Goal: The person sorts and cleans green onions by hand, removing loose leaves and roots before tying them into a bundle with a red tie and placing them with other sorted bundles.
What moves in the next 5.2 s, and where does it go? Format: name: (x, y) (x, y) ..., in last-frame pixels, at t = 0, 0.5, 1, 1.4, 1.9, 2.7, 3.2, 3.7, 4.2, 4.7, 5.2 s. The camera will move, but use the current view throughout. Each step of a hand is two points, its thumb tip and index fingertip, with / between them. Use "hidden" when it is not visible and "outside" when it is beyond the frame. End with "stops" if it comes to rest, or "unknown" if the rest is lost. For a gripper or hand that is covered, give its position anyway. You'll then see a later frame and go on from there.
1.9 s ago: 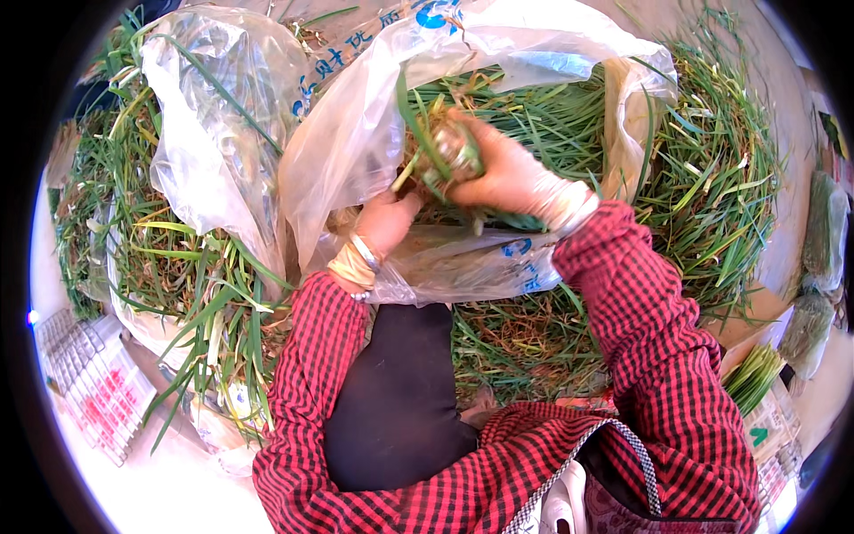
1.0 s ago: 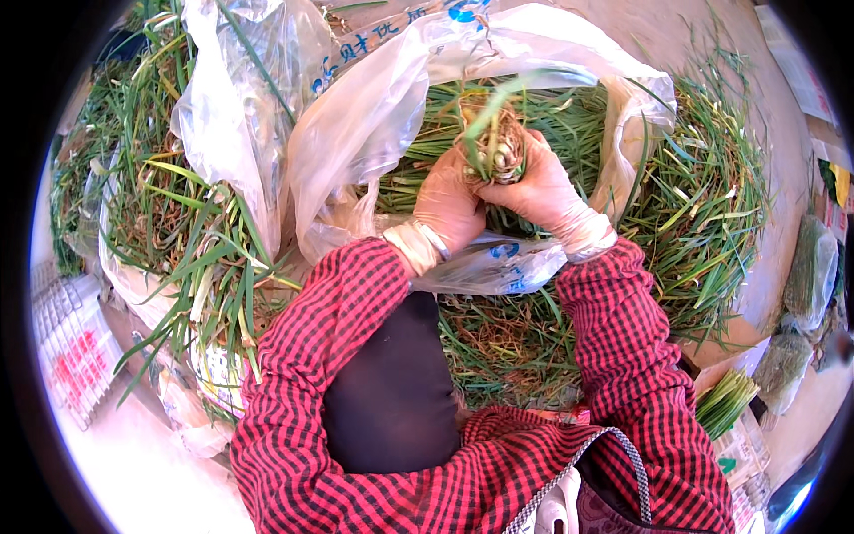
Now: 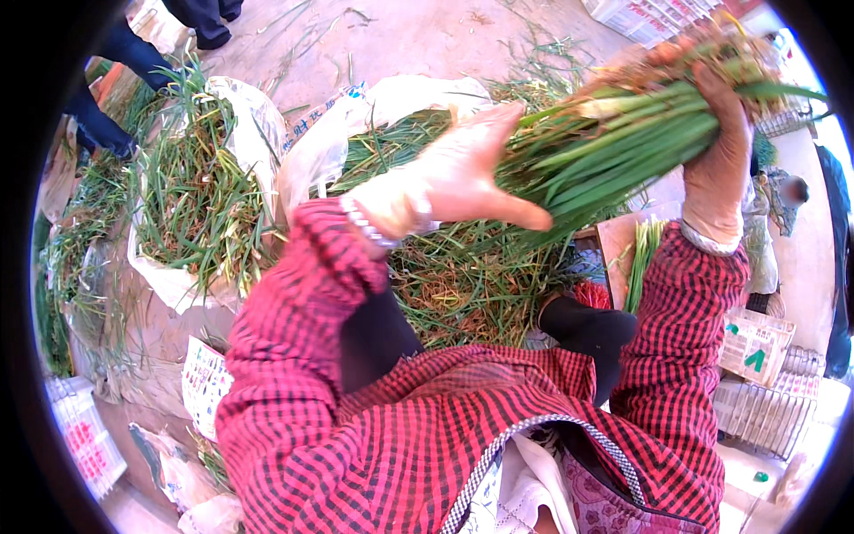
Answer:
bunch of green onions: (627, 140) (519, 208) (587, 269) (570, 277) (583, 233) (509, 281) (457, 301) (433, 315) (394, 310) (432, 315) (418, 316)
left hand: (532, 214)/(523, 110) (522, 185)/(528, 187) (590, 296)/(610, 309) (598, 274)/(622, 294) (575, 313)/(599, 332) (511, 310)/(517, 311) (410, 396)/(420, 358) (400, 421)/(406, 400) (372, 418)/(374, 387) (424, 415)/(422, 372) (402, 422)/(400, 385)
right hand: (699, 77)/(680, 53) (530, 307)/(562, 222) (622, 291)/(612, 256) (604, 299)/(597, 272) (639, 249)/(632, 226) (535, 323)/(505, 310) (587, 221)/(579, 202) (696, 204)/(682, 204) (600, 285)/(608, 256) (524, 274)/(518, 270) (607, 234)/(605, 222)

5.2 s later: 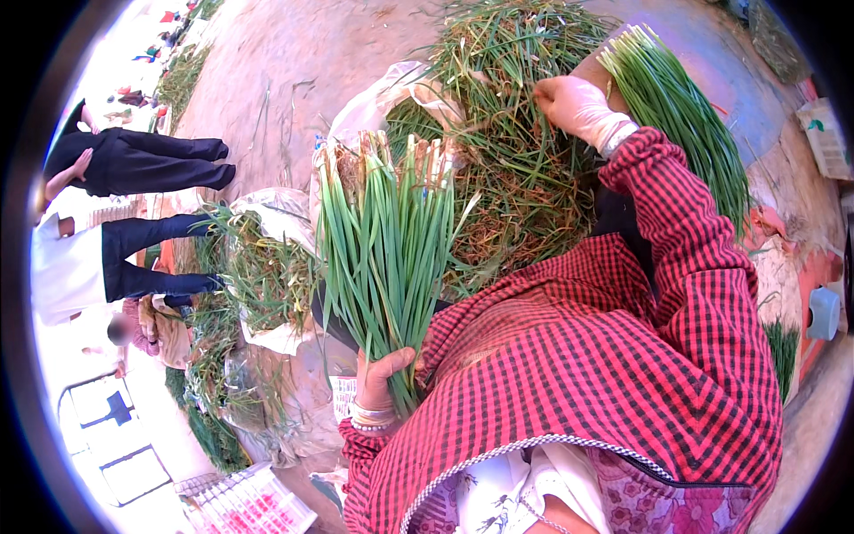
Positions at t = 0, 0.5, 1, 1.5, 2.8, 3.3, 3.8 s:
bunch of green onions: (384, 267) (403, 258) (400, 257) (415, 274) (423, 268) (419, 272) (415, 271)
left hand: (405, 354)/(409, 327) (430, 340)/(427, 311) (418, 345)/(424, 318) (416, 370)/(423, 337) (439, 341)/(434, 321) (428, 357)/(430, 336) (427, 356)/(429, 337)
right hand: (530, 95)/(526, 86) (440, 190)/(442, 189) (460, 140)/(457, 132) (481, 181)/(467, 161) (448, 223)/(452, 223) (563, 110)/(566, 102) (455, 190)/(472, 197)

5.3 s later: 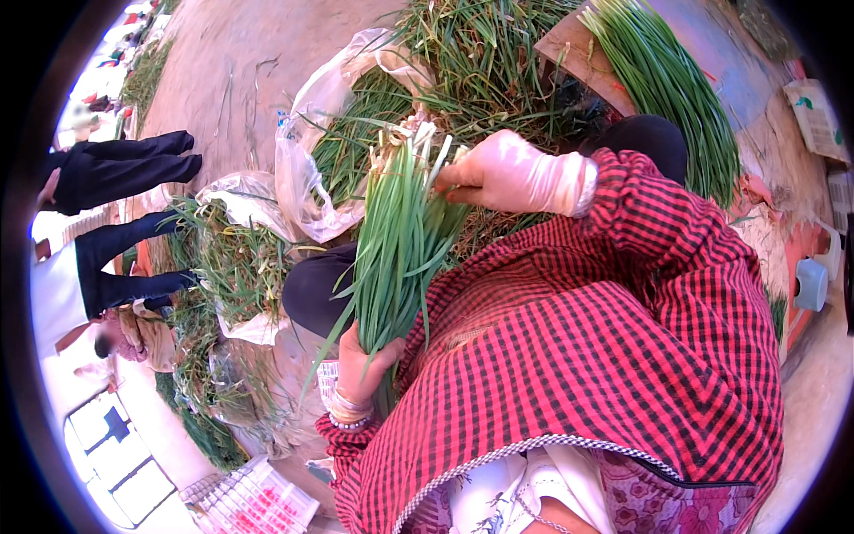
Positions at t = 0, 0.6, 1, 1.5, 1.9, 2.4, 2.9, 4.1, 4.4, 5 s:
bunch of green onions: (396, 254) (411, 265) (391, 264) (397, 257) (402, 264) (392, 270) (381, 280) (377, 282) (392, 287) (385, 285)
left hand: (399, 345)/(394, 323) (395, 345)/(393, 322) (370, 338)/(364, 312) (374, 333)/(361, 295) (367, 339)/(360, 299) (345, 334)/(343, 301) (341, 338)/(326, 305) (342, 331)/(324, 301) (349, 328)/(325, 306) (345, 331)/(328, 311)
right hand: (453, 198)/(440, 185) (489, 225)/(486, 209) (471, 131)/(476, 104) (457, 122)/(457, 109) (446, 190)/(442, 166) (562, 87)/(562, 84) (471, 297)/(474, 281) (414, 303)/(421, 294) (494, 321)/(503, 312) (423, 208)/(422, 187)

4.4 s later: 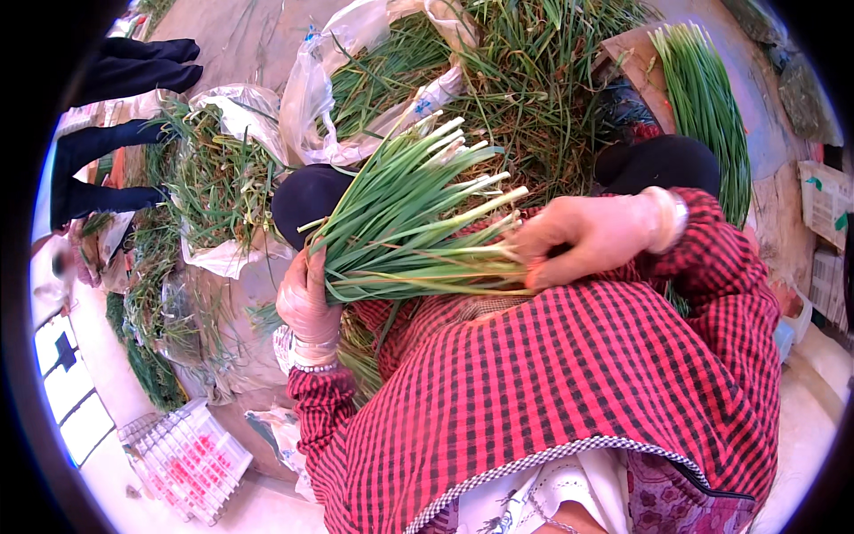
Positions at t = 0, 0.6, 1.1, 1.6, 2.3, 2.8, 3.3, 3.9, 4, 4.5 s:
bunch of green onions: (398, 234) (389, 231) (392, 228) (390, 228) (403, 231) (407, 231) (413, 230) (415, 229) (416, 227) (408, 239)
left hand: (336, 272)/(319, 240) (329, 275)/(321, 247) (335, 273)/(324, 242) (332, 274)/(326, 241) (339, 281)/(337, 248) (343, 278)/(344, 248) (344, 273)/(345, 245) (347, 267)/(347, 244) (347, 269)/(346, 243) (336, 273)/(336, 252)
right hand: (532, 288)/(536, 281) (458, 154)/(458, 134) (476, 143)/(471, 130) (456, 162)/(452, 155) (420, 149)/(438, 146) (462, 159)/(459, 150) (480, 110)/(444, 66) (484, 130)/(479, 109) (463, 145)/(460, 137) (542, 83)/(548, 81)

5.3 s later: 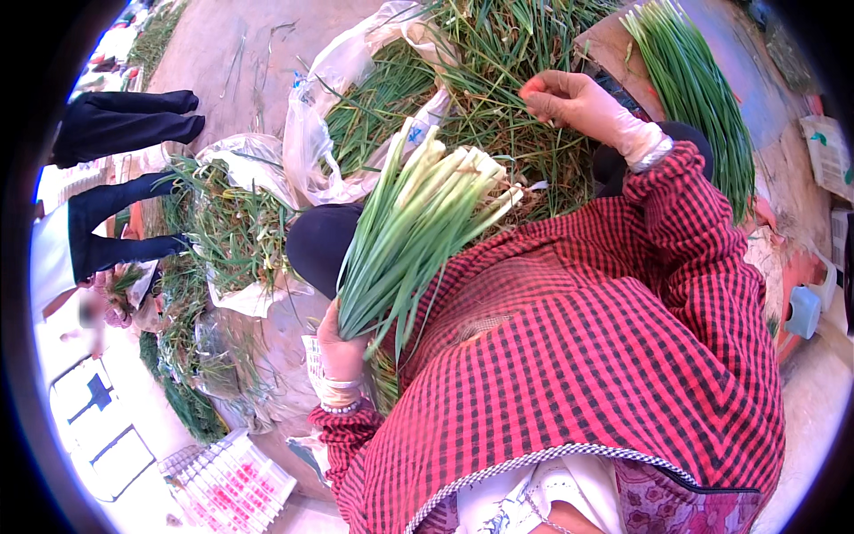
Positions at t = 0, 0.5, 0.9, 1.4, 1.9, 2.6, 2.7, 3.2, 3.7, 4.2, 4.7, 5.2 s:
bunch of green onions: (400, 247) (435, 249) (433, 248) (421, 233) (435, 233) (418, 225) (422, 221) (395, 217) (395, 206) (388, 204) (426, 214) (430, 213)
left hand: (368, 320)/(353, 292) (396, 330)/(391, 301) (395, 328)/(392, 296) (403, 329)/(400, 300) (421, 329)/(417, 294) (415, 317)/(410, 293) (421, 315)/(414, 284) (394, 301)/(399, 289) (402, 297)/(413, 287) (389, 282)/(406, 284) (414, 308)/(420, 281) (414, 314)/(421, 279)
right hand: (524, 99)/(520, 97) (498, 146)/(487, 137) (516, 179)/(505, 153) (500, 155)/(505, 139) (505, 114)/(500, 99) (510, 105)/(500, 97) (475, 139)/(469, 124) (544, 281)/(525, 282) (426, 237)/(443, 224) (556, 192)/(532, 164) (491, 88)/(476, 70) (492, 108)/(494, 105)

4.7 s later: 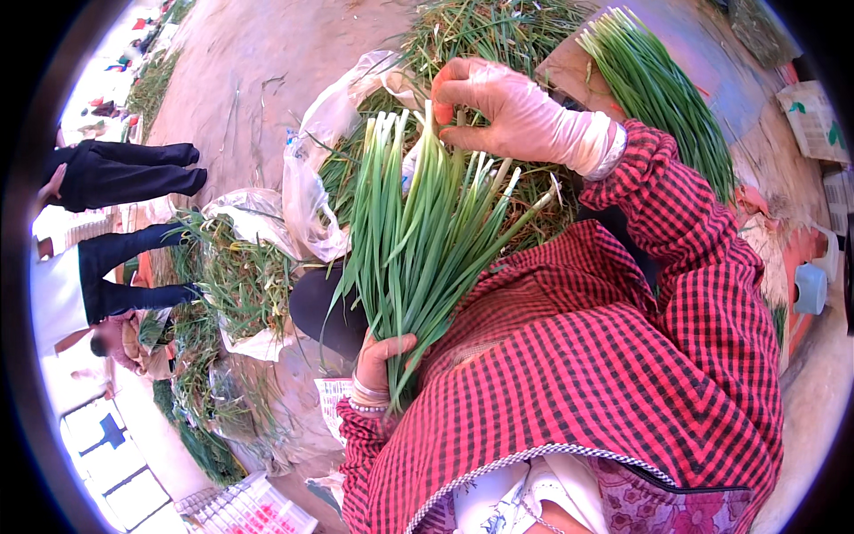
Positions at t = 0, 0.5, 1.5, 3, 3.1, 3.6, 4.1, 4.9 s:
bunch of green onions: (414, 254) (418, 253) (381, 241) (365, 238) (367, 236) (331, 237) (423, 152) (530, 88)
left hand: (409, 339)/(414, 314) (410, 344)/(415, 313) (388, 322)/(398, 329) (368, 322)/(391, 305) (367, 320)/(391, 303) (336, 313)/(357, 290) (426, 231)/(367, 183) (377, 148)/(383, 131)
right hand: (455, 136)/(440, 121) (459, 153)/(461, 149) (465, 194)/(464, 186) (476, 128)/(471, 135) (453, 146)/(456, 158) (505, 243)/(509, 234) (428, 176)/(405, 155) (561, 156)/(533, 132)

